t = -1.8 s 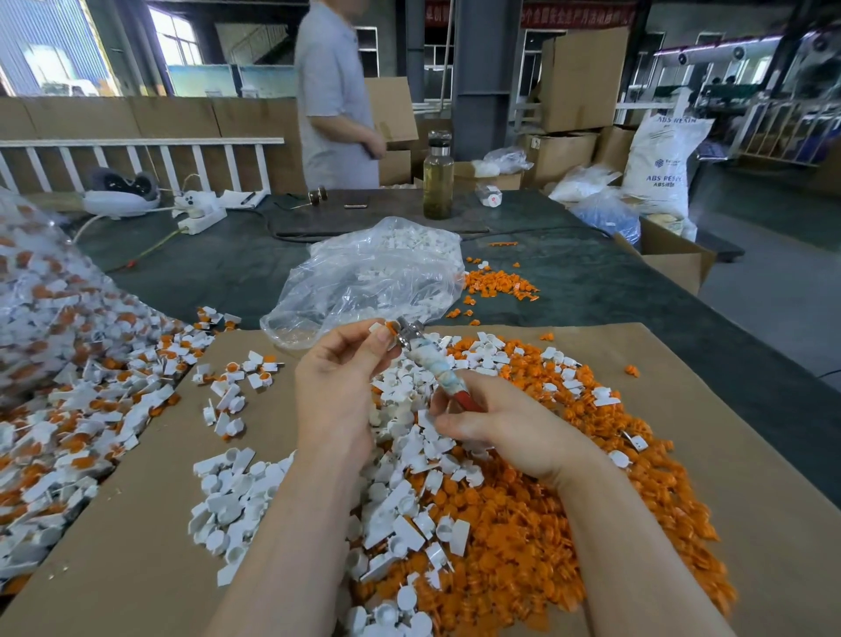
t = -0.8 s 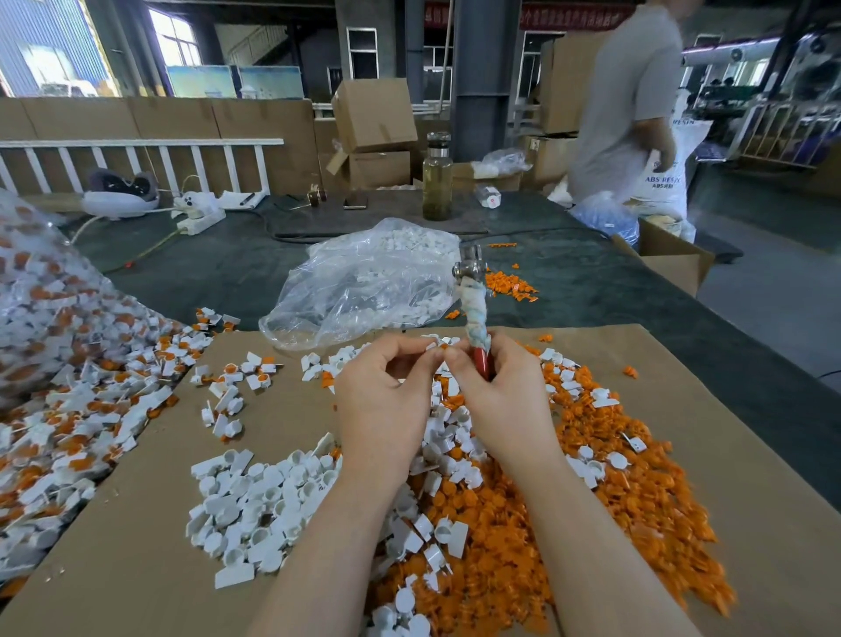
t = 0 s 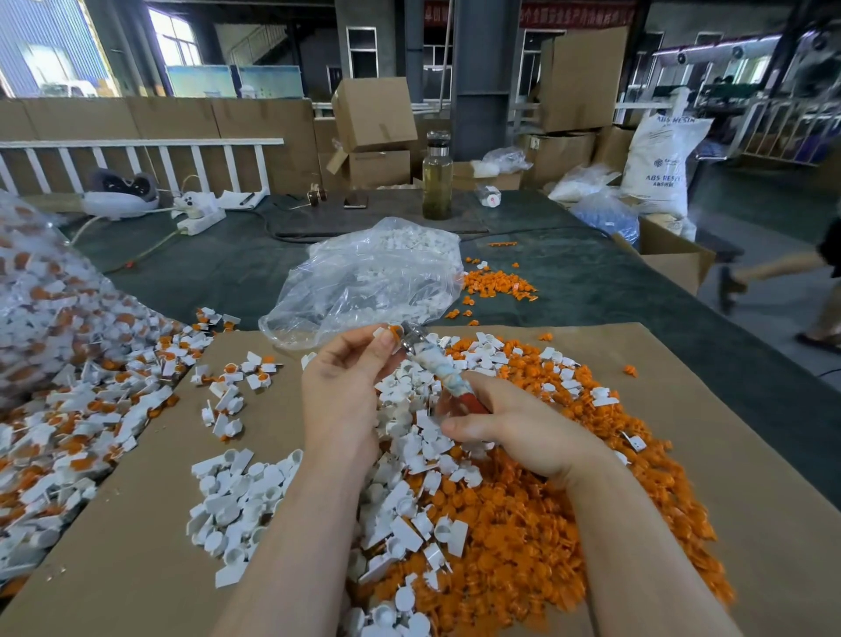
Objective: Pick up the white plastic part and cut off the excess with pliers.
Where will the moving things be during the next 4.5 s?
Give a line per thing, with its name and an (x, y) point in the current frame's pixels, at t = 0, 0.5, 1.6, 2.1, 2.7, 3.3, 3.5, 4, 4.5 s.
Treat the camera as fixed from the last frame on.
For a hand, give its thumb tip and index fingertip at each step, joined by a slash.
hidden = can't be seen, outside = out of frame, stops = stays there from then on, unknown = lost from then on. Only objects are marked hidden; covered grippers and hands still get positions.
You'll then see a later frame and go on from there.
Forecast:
red-handled pliers wrapped in tape: (449, 377) (442, 382) (521, 359) (524, 365) (528, 370) (500, 379) (489, 387) (485, 387) (479, 387)
right hand: (436, 426)/(437, 410) (448, 429)/(440, 423) (520, 385)/(520, 393) (525, 393)/(525, 395) (531, 397)/(533, 400) (513, 402)/(515, 398) (498, 403)/(505, 396) (496, 403)/(500, 403) (487, 402)/(496, 403)

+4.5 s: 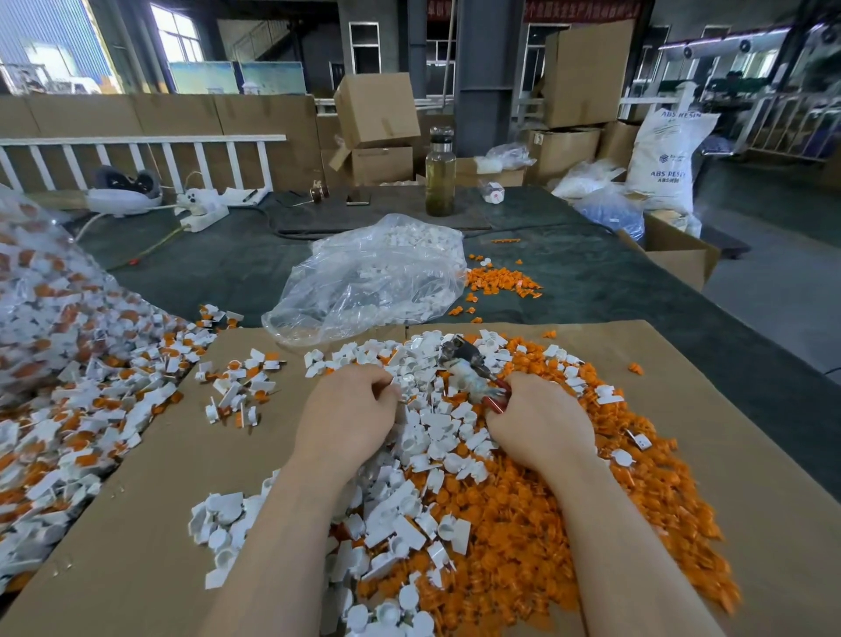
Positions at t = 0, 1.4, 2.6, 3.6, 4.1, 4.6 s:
red-handled pliers wrapped in tape: (482, 385) (494, 326) (482, 330) (483, 328) (487, 330) (479, 329)
small white plastic part: hidden (442, 350) (445, 348) (440, 338) (422, 336) (433, 338)
left hand: (392, 378)/(395, 388) (452, 354)/(446, 353) (454, 350)/(450, 350) (444, 338)/(441, 345) (424, 335)/(420, 339) (430, 337)/(426, 342)
right hand: (491, 399)/(500, 400) (465, 341)/(472, 340) (456, 346)/(459, 345) (453, 336)/(460, 355) (450, 357)/(451, 364) (447, 341)/(453, 353)

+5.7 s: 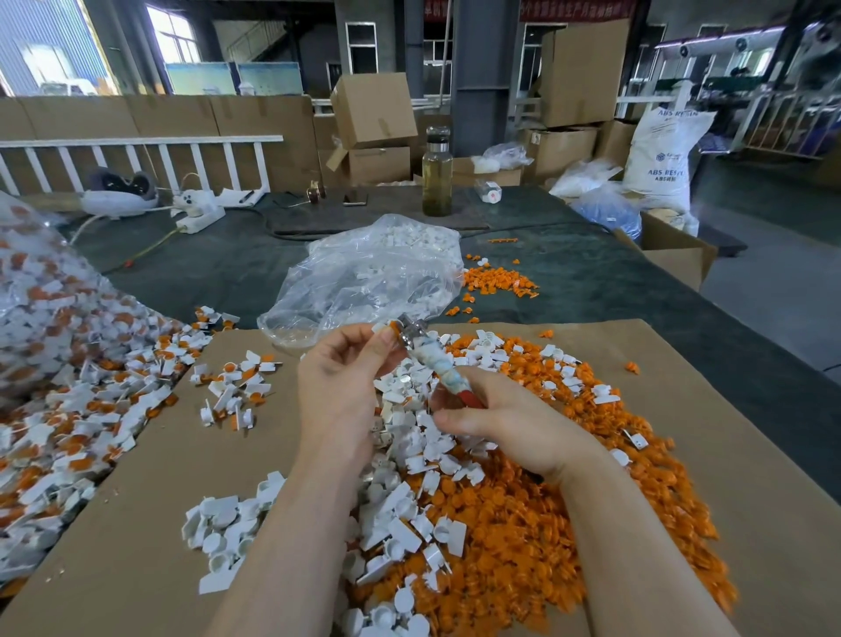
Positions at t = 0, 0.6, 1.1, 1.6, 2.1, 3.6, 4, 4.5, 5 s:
red-handled pliers wrapped in tape: (448, 374) (439, 380) (480, 357) (487, 373) (472, 387) (500, 331) (477, 335) (492, 340) (487, 338)
small white plastic part: (393, 327) (385, 329) (278, 378) hidden hidden hidden hidden hidden hidden
left hand: (391, 330)/(389, 333) (385, 333)/(382, 335) (278, 380)/(291, 369) (264, 347)/(257, 349) (445, 419)/(437, 399) (434, 350)/(447, 365) (449, 366)/(446, 355) (440, 360)/(427, 355) (444, 360)/(435, 350)
right hand: (430, 419)/(434, 410) (436, 415)/(430, 415) (471, 380)/(481, 387) (493, 393)/(499, 402) (484, 402)/(488, 401) (466, 360)/(464, 351) (446, 362)/(448, 362) (459, 351)/(459, 350) (454, 344)/(463, 343)

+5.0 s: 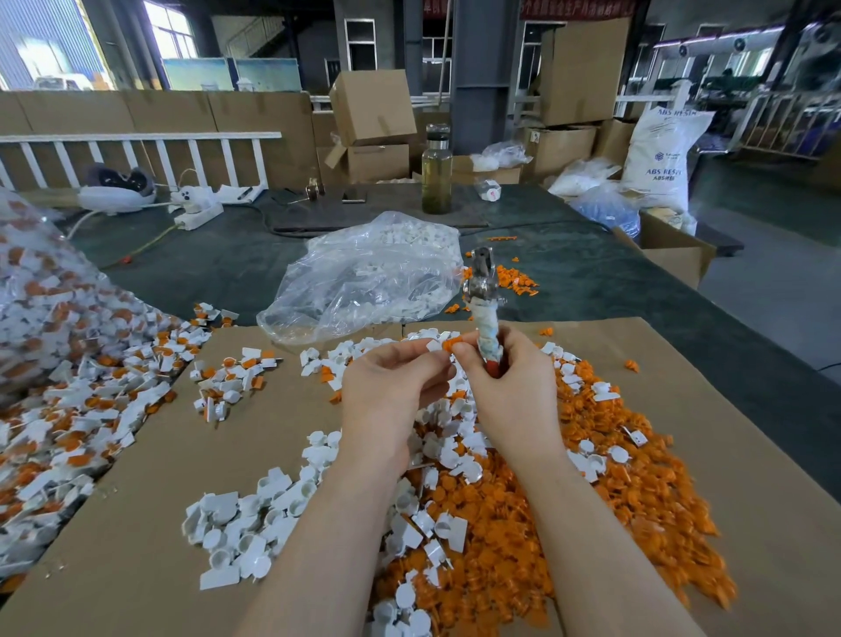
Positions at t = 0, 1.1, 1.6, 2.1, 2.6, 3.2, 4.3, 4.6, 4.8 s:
red-handled pliers wrapped in tape: (489, 335) (479, 332) (479, 334) (465, 369) (458, 375) (466, 363) (481, 384) (476, 388) (483, 371)
small white plastic part: (436, 345) (444, 340) (421, 339) (404, 330) (399, 330) (359, 337) hidden hidden hidden
left hand: (446, 356)/(436, 347) (448, 345)/(443, 335) (427, 341)/(421, 337) (409, 335)/(404, 331) (404, 336)/(400, 331) (360, 340)/(361, 335) (413, 385)/(407, 375) (412, 411)/(399, 395) (414, 392)/(400, 390)
right hand: (456, 341)/(464, 340) (448, 340)/(458, 339) (458, 369)/(452, 357) (451, 411)/(449, 400) (458, 415)/(443, 410) (463, 396)/(461, 393) (481, 396)/(495, 389) (485, 403)/(494, 396) (483, 382)/(497, 382)

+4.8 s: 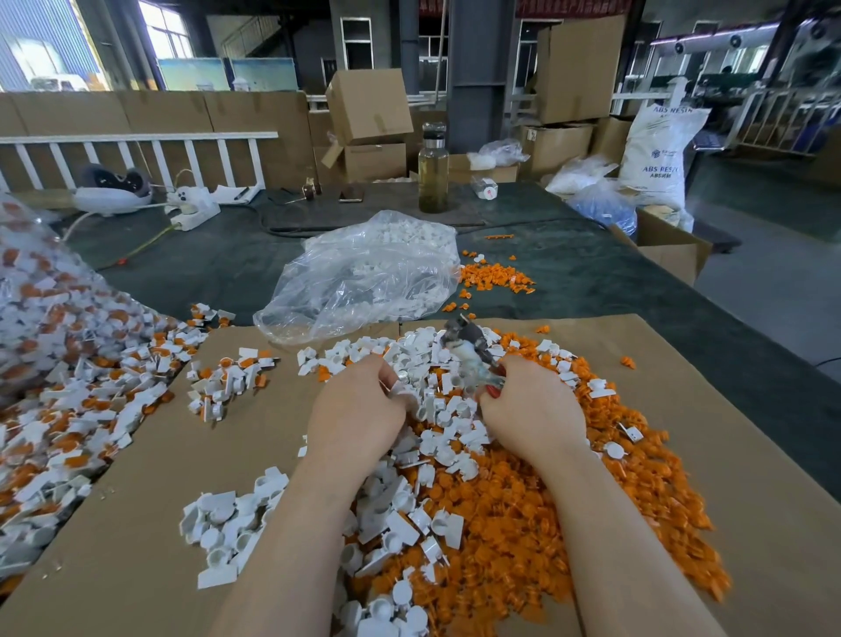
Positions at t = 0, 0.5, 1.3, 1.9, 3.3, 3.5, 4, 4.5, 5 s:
red-handled pliers wrapped in tape: (480, 369) (494, 337) (481, 334) (481, 332) (481, 329) (474, 327) (471, 331) (474, 332) (454, 370)
small white plastic part: (398, 389) (416, 350) (427, 344) (421, 340) (439, 339) (433, 335) (430, 336) (426, 336) (397, 327)
left hand: (410, 391)/(397, 389) (417, 350)/(419, 344) (430, 343)/(430, 332) (422, 339)/(417, 341) (444, 340)/(444, 331) (436, 339)/(432, 332) (436, 337)/(432, 332) (429, 340)/(427, 331) (401, 333)/(394, 329)
right hand: (479, 380)/(493, 380) (476, 354)/(476, 348) (458, 354)/(453, 342) (453, 345)/(454, 331) (452, 344)/(464, 333) (450, 345)/(451, 331) (440, 338)/(457, 355) (442, 347)/(447, 352) (436, 410)/(439, 403)

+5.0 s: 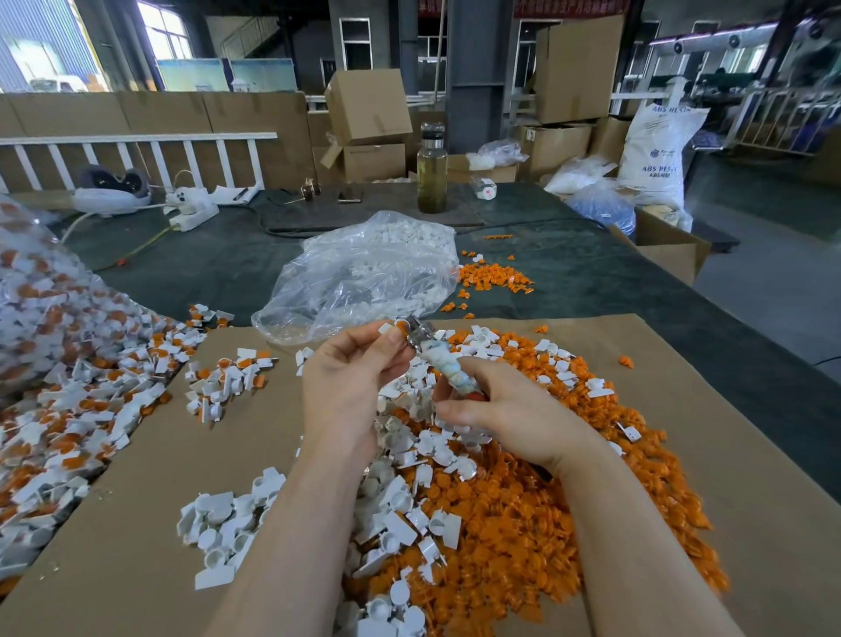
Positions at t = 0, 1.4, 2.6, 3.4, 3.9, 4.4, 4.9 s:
red-handled pliers wrapped in tape: (452, 369) (467, 367) (445, 351) (525, 369) (481, 374) (479, 372) (471, 319)
left hand: (399, 333)/(392, 329) (234, 379)/(240, 375) (445, 336)/(439, 334) (417, 408)/(376, 373) (433, 423)/(406, 362) (426, 393)/(419, 394) (422, 352)/(413, 349)
right hand: (434, 409)/(436, 402) (464, 390)/(481, 394) (463, 374)/(457, 358) (550, 402)/(564, 390) (494, 398)/(499, 395) (485, 390)/(501, 398) (452, 350)/(455, 337)

